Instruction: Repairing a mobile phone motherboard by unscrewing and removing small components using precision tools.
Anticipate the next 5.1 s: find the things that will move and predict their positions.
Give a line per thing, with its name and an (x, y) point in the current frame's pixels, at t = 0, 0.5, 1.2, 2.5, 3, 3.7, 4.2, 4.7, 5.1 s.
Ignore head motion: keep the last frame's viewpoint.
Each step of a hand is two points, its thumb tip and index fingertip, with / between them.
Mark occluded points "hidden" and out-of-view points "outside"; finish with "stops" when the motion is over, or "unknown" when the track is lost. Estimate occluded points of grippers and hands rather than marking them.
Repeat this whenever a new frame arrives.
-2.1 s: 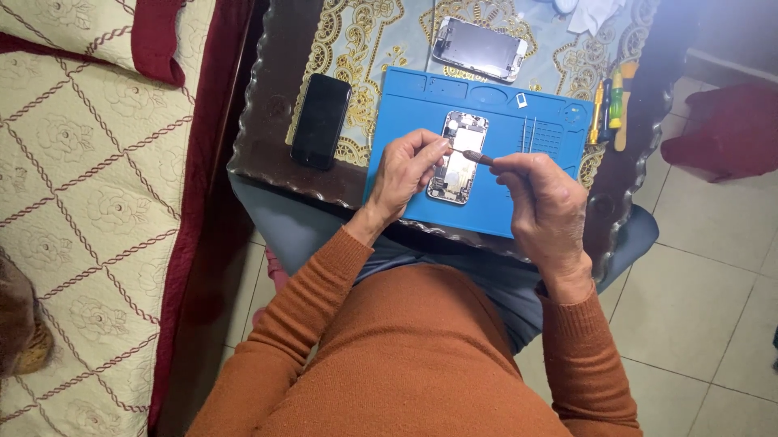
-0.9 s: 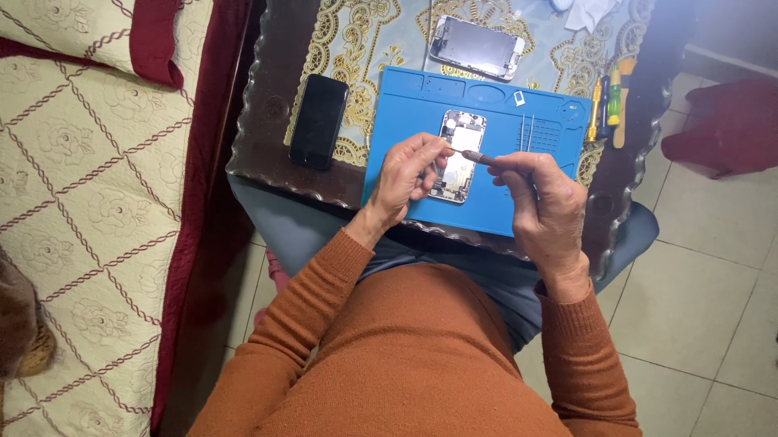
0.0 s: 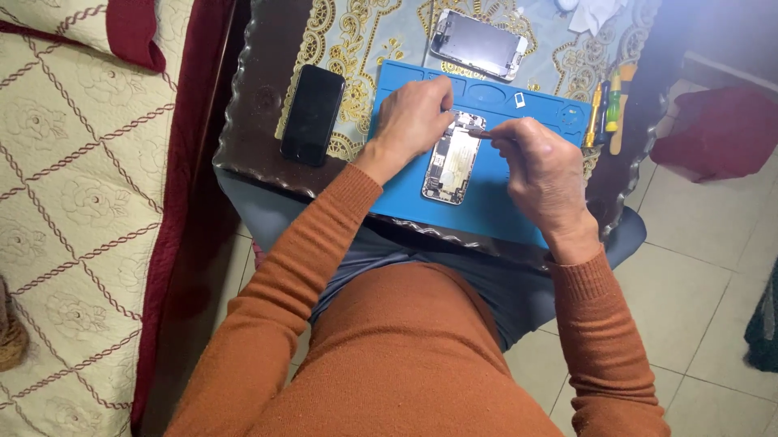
precision screwdriver: (491, 136) (488, 134) (483, 132) (473, 127) (472, 127) (475, 126) (471, 120) stops
left hand: (450, 112)/(445, 110) (449, 114)/(445, 110) (453, 113)/(445, 111) (448, 111)/(444, 111) (448, 132)/(452, 122) (440, 128)/(448, 123) stops
right hand: (503, 139)/(497, 135) (497, 136)/(488, 134) (499, 137)/(483, 132) (488, 127)/(478, 131) (480, 124)/(485, 128) (480, 115)/(496, 124) (469, 111)/(493, 110) (477, 114)/(494, 116) (484, 120)/(486, 106)

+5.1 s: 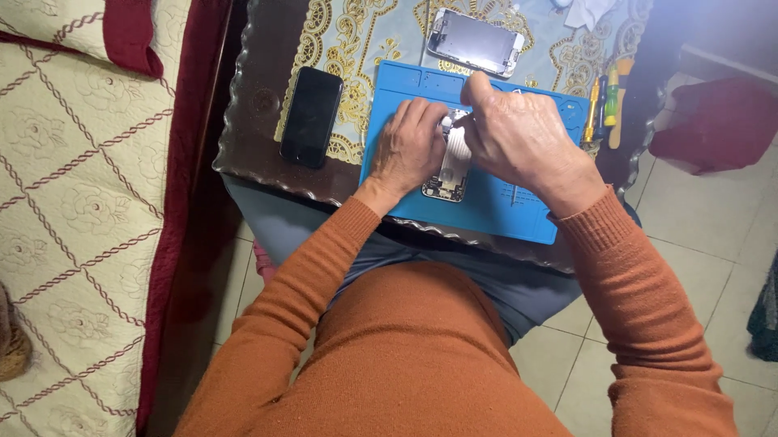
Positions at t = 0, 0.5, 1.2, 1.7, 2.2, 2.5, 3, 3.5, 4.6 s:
precision screwdriver: (467, 118) (466, 120) (465, 122) (473, 121) (468, 125) (469, 124) (522, 139) (540, 186) (537, 187)
left hand: (434, 131)/(443, 118) (436, 130)/(443, 120) (433, 124)/(441, 124) (435, 125)/(447, 114) (436, 130)/(446, 117) (437, 128)/(446, 116) (430, 132)/(447, 120) (438, 135)/(450, 118) (436, 159)/(443, 135)
right hand: (478, 117)/(480, 104) (478, 107)/(488, 111) (477, 107)/(487, 111) (478, 118)/(491, 102) (470, 109)/(504, 124) (474, 119)/(489, 119) (534, 148)/(525, 141) (541, 201)/(535, 194) (537, 201)/(532, 188)

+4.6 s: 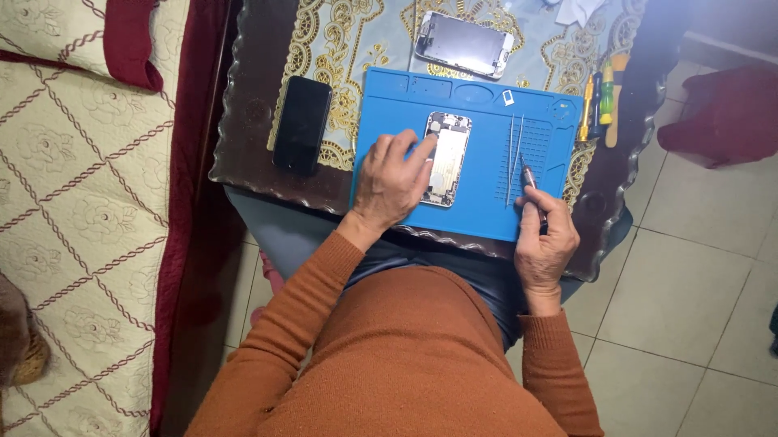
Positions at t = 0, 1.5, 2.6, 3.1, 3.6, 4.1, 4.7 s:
precision screwdriver: (532, 187) (533, 185) (530, 180) (529, 181) (535, 175) (479, 137) (478, 115)
opened phone chassis with motherboard: (444, 159) (446, 164) (428, 166) stops
left hand: (429, 161)/(435, 137) (423, 176)/(441, 142) (435, 176)/(447, 151) (435, 177)/(446, 153) (438, 179)/(445, 158) (434, 179)/(442, 166) (434, 179)/(442, 166)
right hand: (533, 201)/(527, 188) (532, 200)/(527, 187) (527, 197)/(525, 184) (526, 197)/(524, 184) (537, 186)/(541, 171) (485, 150)/(482, 138) (487, 130)/(481, 113)

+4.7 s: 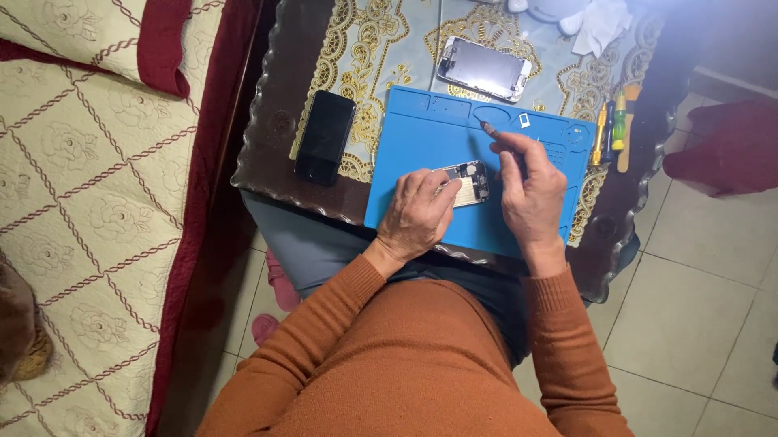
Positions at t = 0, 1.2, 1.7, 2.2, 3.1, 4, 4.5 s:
precision screwdriver: (497, 136) (491, 136) (500, 148) (492, 160) (490, 167) stops
left hand: (451, 195)/(459, 183) (450, 195)/(458, 183) (439, 169)/(443, 166) (434, 138)/(445, 141) (439, 141)/(444, 150) (431, 143)/(437, 144) (427, 139)/(433, 143)
right hand: (505, 151)/(500, 135) (508, 156)/(494, 140) (514, 158)/(510, 146) (515, 163)/(509, 156) (509, 168)/(505, 164) (505, 174)/(502, 167) (506, 177)/(504, 170)

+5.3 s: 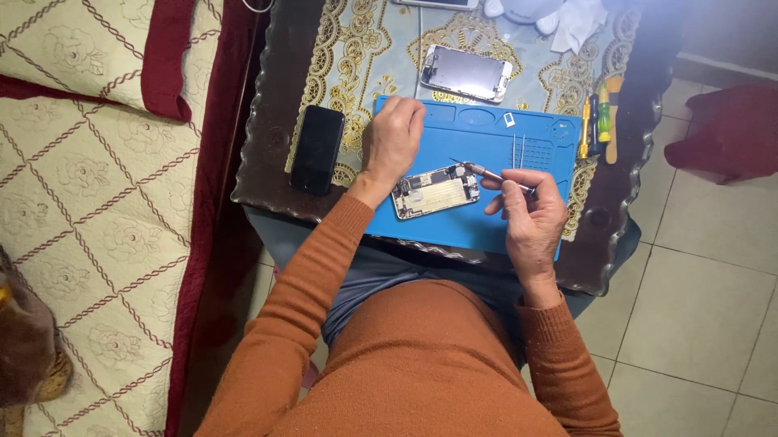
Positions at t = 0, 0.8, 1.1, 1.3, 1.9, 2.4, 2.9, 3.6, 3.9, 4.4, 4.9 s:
precision screwdriver: (490, 175) (477, 166) (478, 167) (475, 168) (470, 166) (470, 166) (468, 163) (468, 165) (468, 164) (473, 138) (473, 130)
left hand: (423, 107)/(424, 110) (412, 124)/(419, 104) (413, 124)/(421, 102) (399, 121)/(408, 100) (401, 126)/(414, 120) (398, 125)/(410, 112) (403, 126)/(420, 112) (405, 124)/(422, 113) (399, 122)/(413, 114) (401, 125)/(417, 114) (410, 125)/(418, 110)
right hand: (507, 180)/(503, 173) (492, 173)/(489, 163) (494, 176)/(491, 166) (491, 176)/(488, 166) (486, 173)/(482, 163) (486, 173)/(482, 163) (482, 171)/(479, 162) (482, 171)/(477, 161) (483, 171)/(479, 162) (488, 145)/(482, 136) (487, 136)/(482, 127)

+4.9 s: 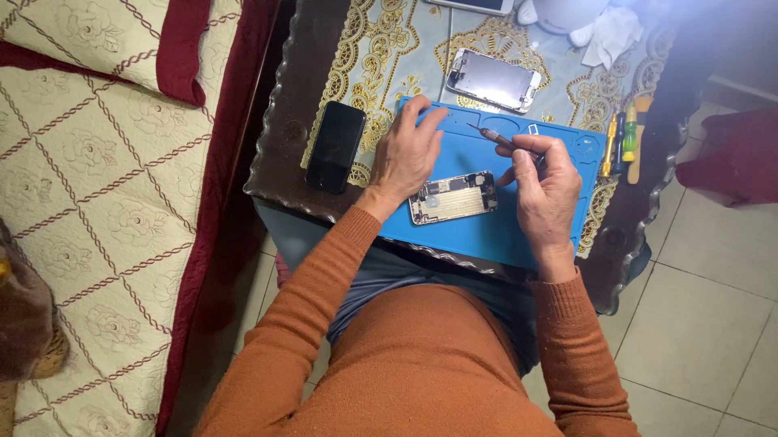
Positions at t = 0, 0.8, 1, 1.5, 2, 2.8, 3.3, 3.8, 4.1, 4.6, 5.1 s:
precision screwdriver: (504, 142) (487, 130) (486, 131) (487, 140) (505, 167) (506, 182) (511, 193) (510, 196) (510, 198) (514, 195) (521, 193)
left hand: (436, 130)/(445, 116) (427, 130)/(436, 118) (427, 129)/(436, 118) (430, 125)/(438, 118) (444, 140)/(454, 140) (454, 154)/(460, 159) (457, 163)/(464, 171) (458, 165)/(466, 175) (459, 166)/(465, 176) (462, 165)/(468, 177) (470, 206)/(465, 176)
right hand: (519, 150)/(514, 140) (500, 136)/(492, 126) (495, 136)/(487, 124) (497, 147)/(488, 135) (524, 175)/(517, 163) (521, 192)/(517, 180) (529, 200)/(523, 190) (526, 204)/(521, 194) (525, 204)/(520, 196) (532, 204)/(526, 197) (539, 198)/(534, 192)

